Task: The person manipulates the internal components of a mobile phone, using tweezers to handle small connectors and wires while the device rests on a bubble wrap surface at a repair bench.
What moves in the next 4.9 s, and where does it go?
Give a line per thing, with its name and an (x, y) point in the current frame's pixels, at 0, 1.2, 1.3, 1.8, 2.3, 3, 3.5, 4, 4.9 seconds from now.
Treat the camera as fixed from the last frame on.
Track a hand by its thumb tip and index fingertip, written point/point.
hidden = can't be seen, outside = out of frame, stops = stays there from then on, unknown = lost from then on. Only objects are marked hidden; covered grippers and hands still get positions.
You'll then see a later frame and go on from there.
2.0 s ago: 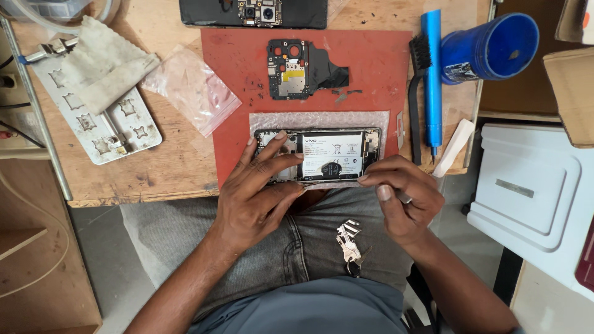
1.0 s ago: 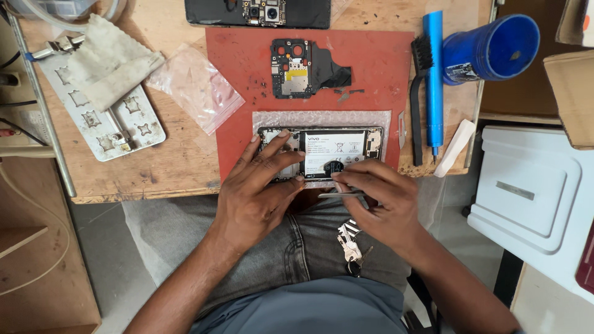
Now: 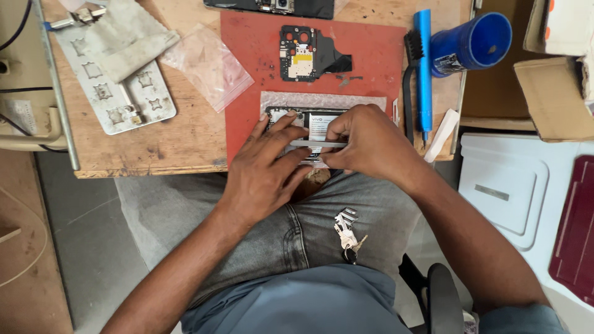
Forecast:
metal tweezers: (320, 144) (319, 141) (317, 144) (316, 142) (330, 140) (339, 173) (336, 175) (337, 175) (357, 145)
left hand: (308, 170)/(305, 155) (307, 165)/(305, 154) (308, 165)/(305, 155) (308, 166)/(305, 153) (308, 166)/(308, 146) (311, 165)/(311, 141) stops
right hand: (327, 158)/(335, 156) (325, 157)/(336, 157) (326, 160)/(335, 157) (323, 159)/(332, 157) (329, 158)/(330, 137) (323, 162)/(329, 139) (321, 160)/(328, 138) (322, 158)/(327, 137) (344, 150)/(346, 142)

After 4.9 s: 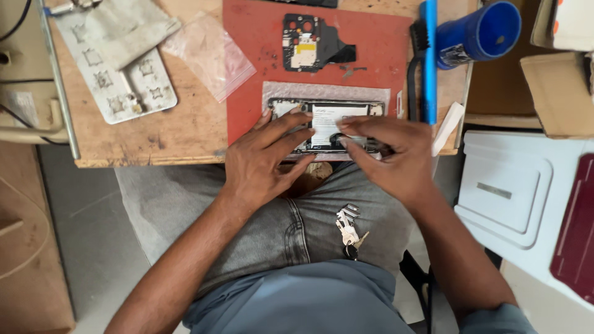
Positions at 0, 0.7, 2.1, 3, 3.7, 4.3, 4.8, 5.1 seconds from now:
opened Vivo phone chassis with battery: (327, 125) (321, 123) (328, 131) (325, 143) (332, 138) (333, 136) (333, 138) (330, 139)
metal tweezers: (357, 139) (326, 126) (345, 176) (365, 187) (371, 182) (370, 175) (367, 181) (369, 182)
left hand: (313, 158)/(312, 131) (306, 160)/(308, 134) (319, 159)/(312, 129) (319, 153)/(314, 122) (311, 147)/(314, 137) (309, 148)/(324, 136) (307, 146)/(322, 136) (309, 144)/(311, 136)
right hand: (344, 144)/(346, 137) (329, 150)/(337, 137) (343, 154)/(348, 144) (345, 145)/(342, 139) (345, 142)/(346, 133) stops

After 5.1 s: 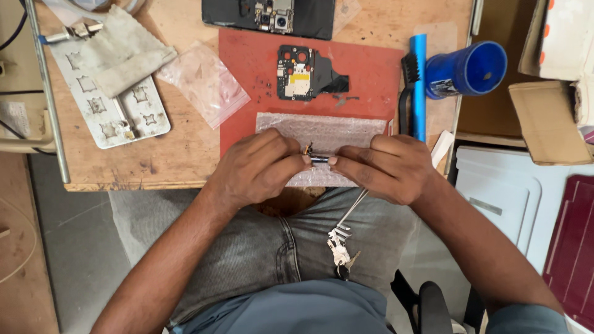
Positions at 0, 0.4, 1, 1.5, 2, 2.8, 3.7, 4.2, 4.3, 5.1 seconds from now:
opened Vivo phone chassis with battery: (320, 160) (317, 160) (318, 162) (316, 143) stops
metal tweezers: (356, 203) (354, 205) (344, 206) (323, 196) (328, 191) (327, 191) (427, 163) (387, 175) (381, 179) (370, 186)
small orange flex cable: (308, 148) (307, 148) (305, 155) hidden hidden hidden (239, 146) (243, 149) stops
left hand: (300, 164)/(302, 157) (300, 164)/(297, 160) (301, 171)/(290, 176) (288, 178)/(287, 157) (289, 175)/(286, 168) (293, 172)/(292, 166) (230, 154)/(228, 143) (254, 178)/(255, 162) (280, 194)/(283, 174) (292, 198)/(297, 180)
right hand: (338, 163)/(334, 157) (342, 164)/(332, 159) (337, 169)/(343, 160) (325, 173)/(331, 167) (327, 174)/(334, 166) (325, 173)/(333, 165) (408, 164)/(408, 162) (357, 171)/(357, 167) (351, 174)/(352, 170) (344, 179)/(348, 173)

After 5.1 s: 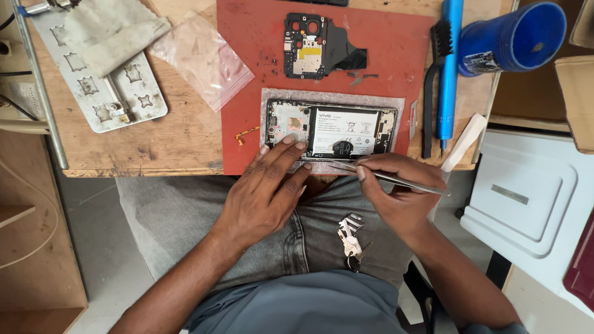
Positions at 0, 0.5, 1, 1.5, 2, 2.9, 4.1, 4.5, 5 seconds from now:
metal tweezers: (390, 177) (386, 182) (403, 176) (378, 166) (347, 168) (349, 173) (358, 180) hidden hidden
small orange flex cable: (246, 134) (246, 134) (247, 133) (269, 167) (291, 190) (297, 200) (301, 206) (304, 212) (305, 218)
left hand: (301, 186)/(307, 168) (297, 184)/(305, 165) (242, 142)/(235, 128) (262, 172)/(261, 169) (281, 195)/(285, 193) (293, 206)/(295, 202) (295, 211)/(300, 208) (298, 219)/(304, 211) (296, 225)/(303, 216)
right hand: (360, 168)/(365, 161) (353, 173)/(360, 165) (373, 167)/(374, 161) (343, 169)/(336, 151) (313, 185)/(309, 181) (315, 194)/(314, 189) (319, 198)/(316, 192) (321, 205)/(324, 191) (321, 213)/(327, 197)

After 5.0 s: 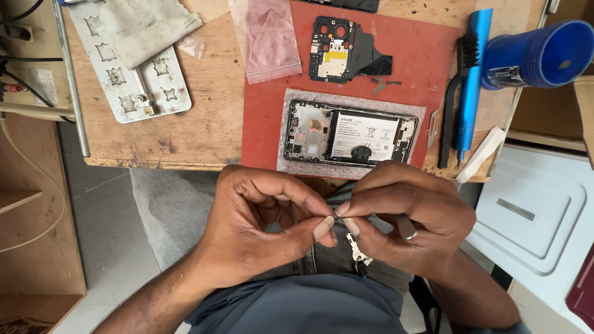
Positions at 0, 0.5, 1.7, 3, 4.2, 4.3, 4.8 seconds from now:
small orange flex cable: (335, 218) (335, 214) (338, 213) (262, 124) (258, 126) stops
left hand: (320, 224)/(327, 216) (323, 216)/(329, 213) (328, 220)/(328, 214) (263, 120)/(252, 113) (330, 172)/(332, 145) stops
right hand: (345, 214)/(354, 198) (349, 207)/(349, 192) (347, 207)/(348, 194) (427, 164)/(402, 164) (378, 171)/(375, 166) (376, 168)/(370, 164) (371, 177)/(368, 168)

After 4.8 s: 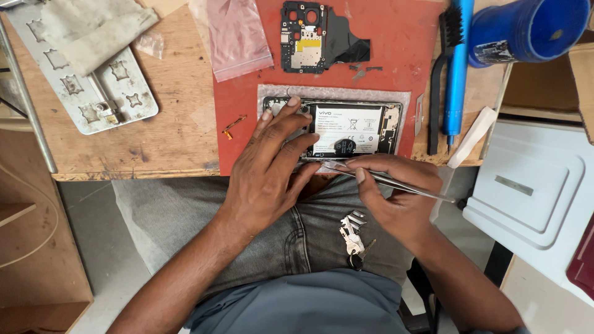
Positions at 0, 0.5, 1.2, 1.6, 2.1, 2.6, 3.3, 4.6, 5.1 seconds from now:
metal tweezers: (392, 182) (390, 177) (393, 180) (391, 181) (395, 179) (397, 167) (398, 166) (395, 174) (397, 176)
right hand: (359, 169)/(356, 160) (358, 165)/(352, 157) (358, 166)/(353, 159) (358, 168)/(351, 161) (361, 166)/(354, 158) (364, 156)/(354, 152) (365, 155)/(353, 153) (360, 162)/(352, 157) (360, 163)/(352, 158)

